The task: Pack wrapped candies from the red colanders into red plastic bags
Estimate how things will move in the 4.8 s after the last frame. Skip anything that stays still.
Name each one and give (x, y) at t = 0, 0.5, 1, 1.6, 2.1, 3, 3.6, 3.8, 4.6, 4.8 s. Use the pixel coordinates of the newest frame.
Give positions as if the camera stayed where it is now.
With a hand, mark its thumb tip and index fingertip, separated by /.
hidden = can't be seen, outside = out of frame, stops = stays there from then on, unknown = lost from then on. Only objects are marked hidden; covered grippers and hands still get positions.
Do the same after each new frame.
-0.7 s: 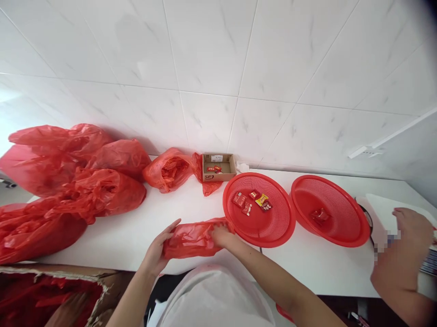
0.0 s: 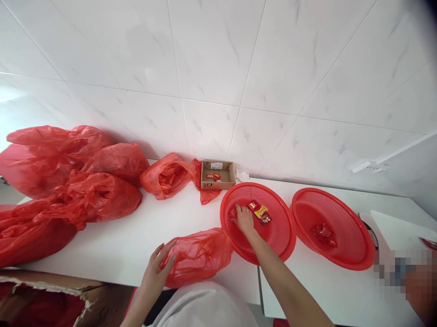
square red candy packet: (235, 213) (239, 209) (201, 251) (207, 247) stops
red and white patterned candy: (245, 221) (245, 221) (245, 221) (241, 215) (241, 221) (193, 253) stops
small red candy with gold print: (253, 205) (253, 205) (253, 205) (253, 205) (253, 205) (253, 205) (252, 207) (242, 213) (206, 240) (190, 244)
left hand: (173, 255)/(174, 243) (177, 257)/(180, 249) (175, 259)/(173, 236) (174, 260)/(175, 236) (172, 256)/(167, 236) (174, 253)/(173, 247) (169, 251)/(169, 249) (173, 249)/(173, 248) (173, 245)/(174, 243) (170, 246)/(172, 245)
right hand: (234, 219)/(235, 207) (246, 208)/(242, 207) (203, 242)/(200, 241) (236, 220)/(235, 212) (242, 215)/(238, 209) (198, 250)/(195, 241) (251, 212)/(251, 203) (243, 216)/(240, 210) (213, 238)/(208, 236) (194, 257)/(190, 246)

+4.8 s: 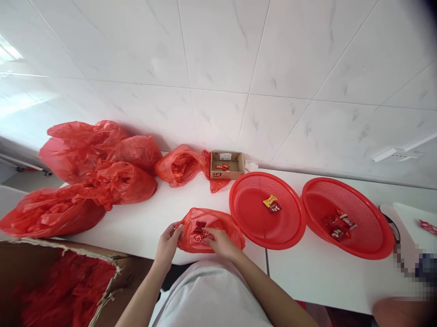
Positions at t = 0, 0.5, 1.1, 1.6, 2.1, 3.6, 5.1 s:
small red plastic bag: (210, 231) (209, 232) (211, 229) (210, 232) (208, 233) (209, 232) (193, 237)
yellow wrapped candy: (270, 201) (268, 201) (257, 203) (242, 197) (233, 207) (205, 229) (195, 232)
dark red candy with white label: (274, 207) (274, 207) (274, 207) (274, 207) (274, 207) (253, 199) hidden
left hand: (184, 224)/(185, 225) (184, 221)/(186, 221) (188, 217)/(187, 218) (186, 220)/(186, 221) (183, 223)/(184, 224) (185, 220)/(186, 220) (152, 227)/(154, 224)
right hand: (205, 235)/(201, 227) (265, 202)/(265, 196) (255, 205)/(255, 200) (242, 208)/(245, 198) (230, 220)/(233, 199) (257, 199)/(248, 200) (242, 211)/(239, 208)

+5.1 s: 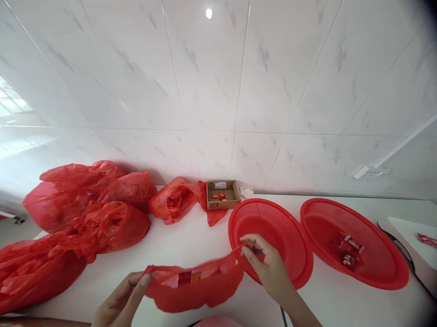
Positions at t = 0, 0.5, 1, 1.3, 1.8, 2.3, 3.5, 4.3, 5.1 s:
small red plastic bag: (195, 284) (189, 288) (207, 302) (204, 283) (211, 290) (204, 254) (210, 305) (214, 297) (204, 322)
left hand: (148, 277)/(150, 272) (207, 312)/(205, 273) (203, 276)/(212, 291) (209, 295)/(216, 304) (201, 278)/(208, 264) (173, 290)/(180, 296) (200, 286)/(206, 265) (211, 300)/(222, 288) (187, 297)/(194, 299)
right hand: (244, 244)/(241, 241) (206, 310)/(196, 306) (220, 299)/(208, 294) (215, 284)/(203, 278) (211, 271)/(212, 284) (234, 221)/(236, 229) (215, 249)/(215, 262) (219, 245)/(222, 258) (205, 287)/(209, 293)

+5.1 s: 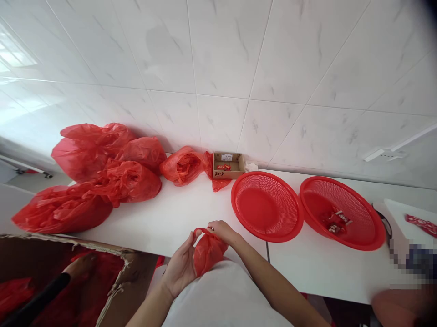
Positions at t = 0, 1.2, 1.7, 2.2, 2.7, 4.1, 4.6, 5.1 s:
small red plastic bag: (208, 252) (216, 223) (176, 246) (107, 269) (80, 289) hidden hidden hidden
red plastic colander: (341, 213) (341, 213) (341, 213) (341, 213) (341, 213) hidden (316, 175) (201, 207)
dark brown candy with white label: (334, 229) (334, 229) (334, 229) (334, 229) (334, 229) (334, 229) (319, 192) (225, 204)
left hand: (196, 233)/(202, 234) (199, 252)/(205, 269) (168, 234)/(173, 245) (43, 269)/(63, 270) (64, 268)/(63, 268) (201, 208)/(200, 210) (197, 211)/(196, 211) (157, 206)/(155, 203)
right hand: (208, 233)/(211, 237) (229, 188)/(229, 196) (194, 223)/(193, 224) (220, 224)/(222, 230) (224, 228)/(225, 233) unknown

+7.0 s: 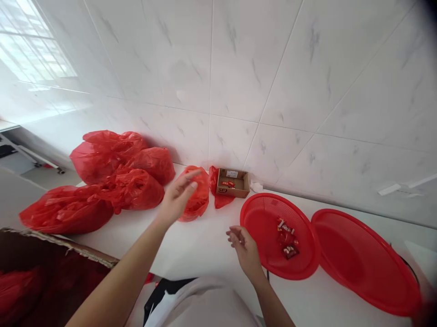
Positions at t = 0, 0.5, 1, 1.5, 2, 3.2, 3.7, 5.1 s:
small red plastic bag: hidden (231, 232) (227, 248) (228, 252) (222, 250) (244, 261) (244, 261) (217, 248)
red candy packet with yellow print: hidden hidden hidden hidden hidden (220, 245) (214, 240) (241, 228)
dark brown candy with white label: (290, 251) (290, 251) (290, 251) (290, 251) hidden (217, 256) (210, 249) (231, 229)
left hand: (197, 184)/(200, 172) (228, 258)/(240, 253) (205, 249)/(207, 241) (201, 247)/(204, 241) (201, 250)/(202, 242) (216, 240)/(222, 249) (213, 239)/(215, 237) (205, 238)/(207, 231)
right hand: (233, 233)/(230, 231) (243, 238)/(242, 234) (248, 239)/(247, 238) (257, 236)/(254, 233) (271, 242)/(281, 236) (221, 255)/(227, 256) (221, 245)/(219, 247) (236, 232)/(232, 229)

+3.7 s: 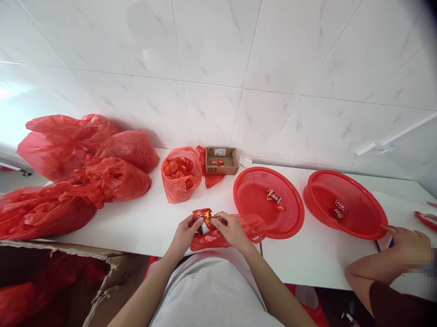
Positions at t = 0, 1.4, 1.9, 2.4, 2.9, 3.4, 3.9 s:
small red plastic bag: (236, 231) (209, 225) (200, 223) (209, 225) (206, 227) (215, 225) (215, 221)
red candy packet with yellow print: (206, 218) (232, 202) (214, 224) (218, 224) (222, 224) (227, 225) (227, 225)
dark brown candy with white label: (202, 227) (222, 205) (209, 226) (229, 224) (218, 223) (209, 228) (209, 228)
small red and gold candy: (281, 208) (281, 208) (281, 208) (281, 208) (281, 208) (272, 203) (266, 199)
left hand: (204, 217)/(207, 215) (196, 217)/(198, 210) (183, 224)/(192, 207) (189, 227)/(191, 208) (191, 222)/(190, 205) (194, 222)/(191, 208) (197, 217)/(194, 205)
right hand: (213, 221)/(212, 223) (227, 207)/(223, 205) (209, 224)/(209, 224) (232, 220)/(227, 206) (221, 224)/(221, 201) (272, 201)/(271, 193) (262, 201)/(262, 197)

